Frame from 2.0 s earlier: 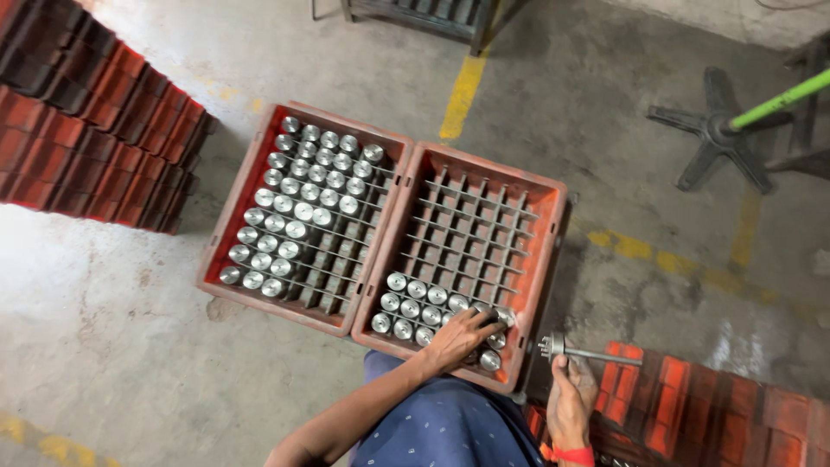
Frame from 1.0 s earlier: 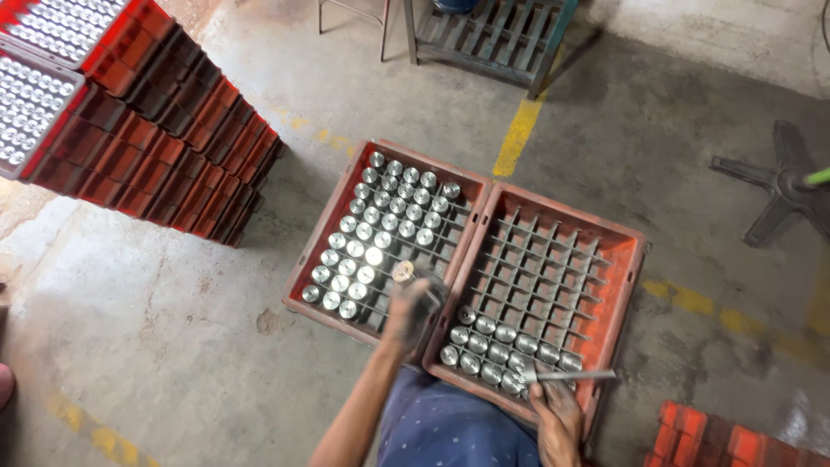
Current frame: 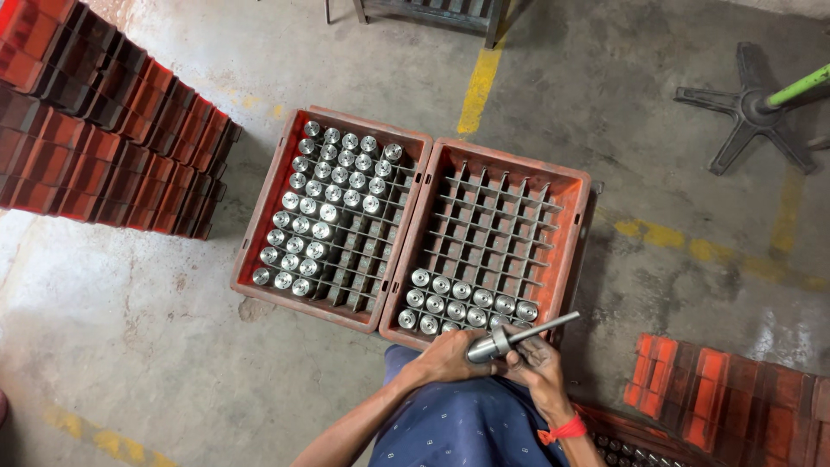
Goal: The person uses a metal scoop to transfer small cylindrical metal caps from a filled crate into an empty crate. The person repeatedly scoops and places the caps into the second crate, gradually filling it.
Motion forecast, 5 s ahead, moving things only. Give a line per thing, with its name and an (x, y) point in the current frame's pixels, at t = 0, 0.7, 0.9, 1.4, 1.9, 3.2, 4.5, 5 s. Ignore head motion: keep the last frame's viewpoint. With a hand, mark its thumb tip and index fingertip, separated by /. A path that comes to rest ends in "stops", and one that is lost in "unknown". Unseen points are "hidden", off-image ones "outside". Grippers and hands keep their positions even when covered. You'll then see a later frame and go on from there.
metal pin tool with rod handle: (529, 332) (573, 337) (567, 336) (534, 328) (517, 329) (569, 342) (525, 325) (594, 326)
silver metal cylinder: (481, 350) (423, 267) stops
silver metal cylinder: (371, 204) (371, 204) (371, 204) (392, 246) (468, 345) (435, 241) stops
silver metal cylinder: (351, 197) (351, 197) (351, 197) (351, 197) (351, 197) (355, 199) (480, 343) (449, 231)
left hand: (495, 372)/(485, 344) (407, 264)/(416, 245) (400, 214)/(388, 193) (432, 248)/(430, 252) (483, 360)/(479, 339) (379, 210)/(364, 188) (490, 366)/(483, 342) (440, 240)/(438, 207)
right hand: (507, 355)/(509, 330) (549, 345)/(552, 328) (543, 346)/(552, 326) (508, 344)/(515, 321) (491, 351)/(494, 321) (545, 349)/(548, 331) (501, 345)/(503, 319) (565, 331)/(569, 313)

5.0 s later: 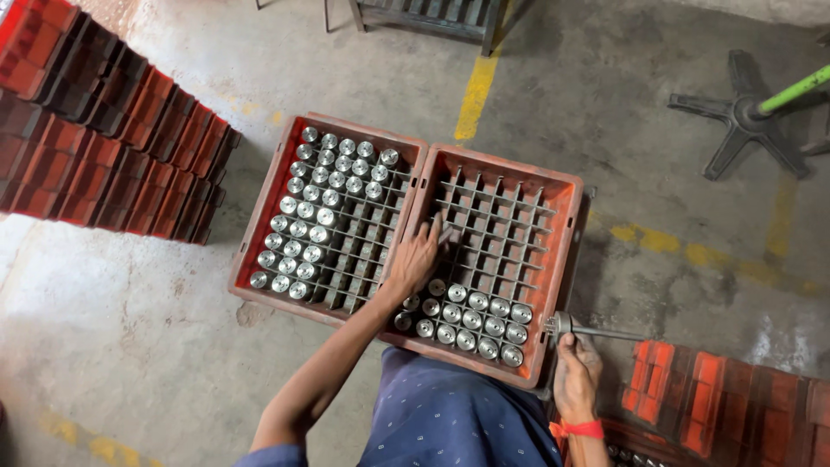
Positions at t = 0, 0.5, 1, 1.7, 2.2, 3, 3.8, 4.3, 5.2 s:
metal pin tool with rod handle: (590, 330) (569, 345) (555, 352) (518, 316) (523, 333) (572, 346) (540, 336) (518, 336) (567, 343)
silver metal cylinder: (373, 191) (373, 191) (373, 191) (438, 317) (471, 352) (440, 208) stops
silver metal cylinder: (379, 173) (379, 173) (379, 173) (379, 173) (379, 173) (379, 173) (366, 236) (468, 347) (450, 187)
left hand: (437, 245)/(435, 212) (427, 281)/(435, 266) (398, 205)/(383, 181) (466, 326)/(457, 317) (489, 373)/(479, 347) (419, 211)/(427, 193) (406, 241)/(399, 232) (474, 362)/(474, 341) (453, 196)/(461, 186)
right hand: (561, 335)/(565, 317) (546, 352)/(547, 336) (528, 362)/(542, 341) (492, 338)/(498, 315) (500, 361)/(500, 332) (546, 355)/(548, 338) (512, 348)/(518, 330) (488, 355)/(494, 322) (536, 334)/(543, 316)

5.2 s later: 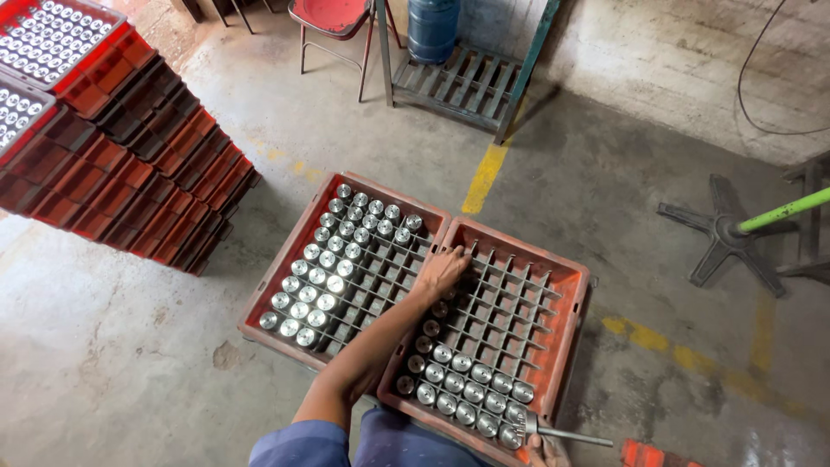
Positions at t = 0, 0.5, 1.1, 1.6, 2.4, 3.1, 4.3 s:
metal pin tool with rod handle: (558, 432) (548, 453) (522, 399) (517, 416) (559, 442) (542, 457) (515, 408)
silver metal cylinder: (381, 232) (384, 230) (436, 366) (468, 424) (464, 238) stops
silver metal cylinder: (412, 222) (412, 222) (412, 222) (412, 222) (412, 222) (415, 221) (470, 420)
left hand: (459, 264)/(467, 256) (417, 246)/(408, 226) (460, 382)/(456, 368) (475, 452)/(477, 428) (461, 256)/(473, 237) (424, 231)/(413, 214) (482, 449)/(475, 418)
right hand: (526, 418)/(534, 400) (509, 423)/(519, 406) (495, 417)/(503, 393) (487, 443)/(491, 404) (532, 447)/(537, 426) (512, 447)/(521, 427) (493, 433)/(494, 405)

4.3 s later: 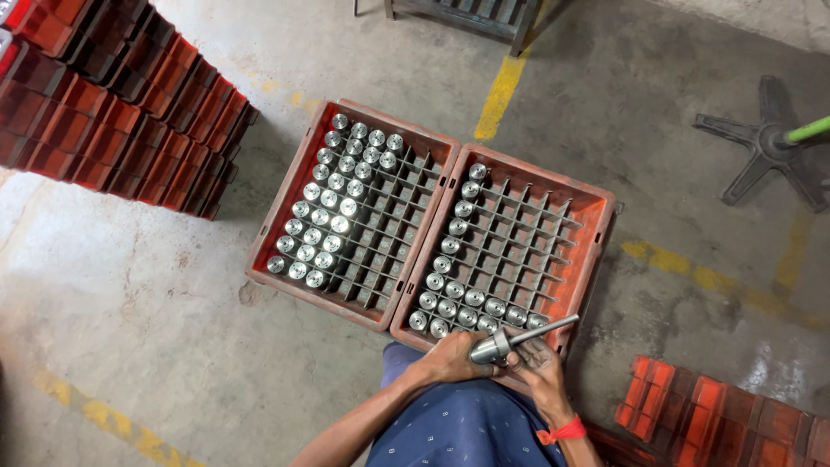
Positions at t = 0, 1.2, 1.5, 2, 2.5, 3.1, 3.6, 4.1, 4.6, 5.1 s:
metal pin tool with rod handle: (529, 335) (553, 378) (532, 342) (525, 341) (575, 335) (565, 386) (548, 377) (533, 334) (592, 335) (576, 357)
silver metal cylinder: (484, 352) (461, 271) stops
silver metal cylinder: (388, 160) (388, 167) (415, 252) (481, 348) (477, 280) stops
silver metal cylinder: (394, 143) (394, 143) (394, 143) (394, 143) (394, 143) (398, 144) (389, 175) (481, 341) (497, 292) (501, 287)
left hand: (496, 373)/(490, 345) (403, 178)/(384, 157) (448, 255)/(444, 258) (490, 366)/(488, 342) (459, 299)/(483, 272) (408, 159)/(394, 138) (417, 198)/(400, 176) (484, 356)/(487, 336) (486, 311)/(483, 280) (391, 285)/(397, 270)
right hand: (507, 358)/(508, 332) (528, 380)/(535, 365) (508, 355)/(514, 335) (496, 360)/(505, 328) (550, 344)/(556, 327) (541, 387)/(548, 372) (527, 380)/(535, 364) (503, 349)/(513, 323) (564, 341)/(567, 328) (551, 360)/(552, 348)

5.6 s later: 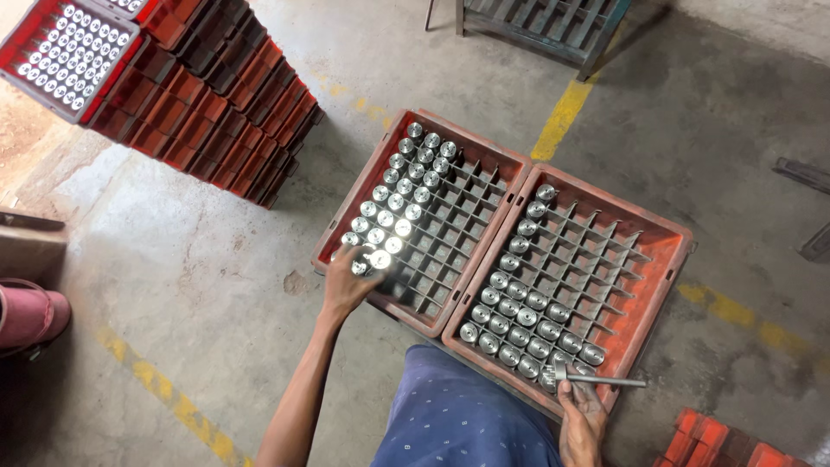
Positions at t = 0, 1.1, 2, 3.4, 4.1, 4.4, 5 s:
metal pin tool with rod handle: (589, 379) (609, 382) (618, 390) (598, 386) (628, 404) (611, 382) (562, 356)
silver metal cylinder: (359, 267) (565, 388) (579, 323) stops
silver metal cylinder: (380, 259) (380, 259) (363, 266) (564, 390) (599, 335) stops
silver metal cylinder: (366, 251) (366, 251) (366, 251) (366, 251) (366, 251) (355, 247) (458, 285)
left hand: (382, 275)/(369, 255) (552, 410)/(546, 379) (365, 270)/(364, 256) (545, 411)/(542, 377) (467, 309)/(474, 295) (364, 261)/(359, 235) (480, 295)/(476, 292)
right hand: (562, 386)/(570, 367) (585, 393)/(586, 377) (592, 397)/(594, 380) (572, 396)/(576, 373) (600, 405)/(603, 388) (585, 387)/(590, 370) (533, 370)/(541, 347)

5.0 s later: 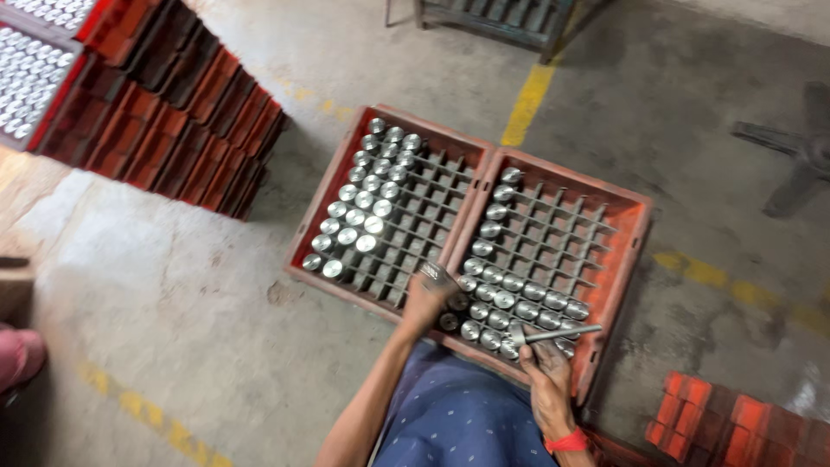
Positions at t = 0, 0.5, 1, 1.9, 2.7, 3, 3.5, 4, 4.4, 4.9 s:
metal pin tool with rod handle: (547, 335) (559, 355) (600, 351) (583, 347) (563, 333) (565, 353) (625, 359) (618, 365) (587, 341) (563, 326)
silver metal cylinder: (434, 275) (526, 362) (523, 326) (502, 256) stops
silver metal cylinder: (332, 269) (332, 269) (332, 269) (332, 269) (506, 341) (526, 361) (507, 272) (528, 265) stops
silver metal cylinder: (322, 243) (322, 243) (322, 243) (322, 243) (322, 243) (322, 243) (322, 243) (322, 243) (323, 244) (481, 324)
left hand: (461, 284)/(458, 281) (523, 384)/(520, 358) (522, 350)/(513, 314) (345, 268)/(340, 265) (503, 353)/(501, 331) (525, 378)/(520, 352) (492, 278)/(514, 253) (362, 256)/(367, 243) (336, 251)/(318, 233) (490, 339)/(484, 315)
right hand: (521, 352)/(527, 329) (531, 372)/(539, 342) (569, 359)/(575, 336) (560, 358)/(567, 339) (532, 346)/(540, 323) (537, 372)/(544, 343) (600, 363)/(605, 347) (590, 369)/(594, 352) (562, 351)/(569, 331) (532, 348)/(540, 319)

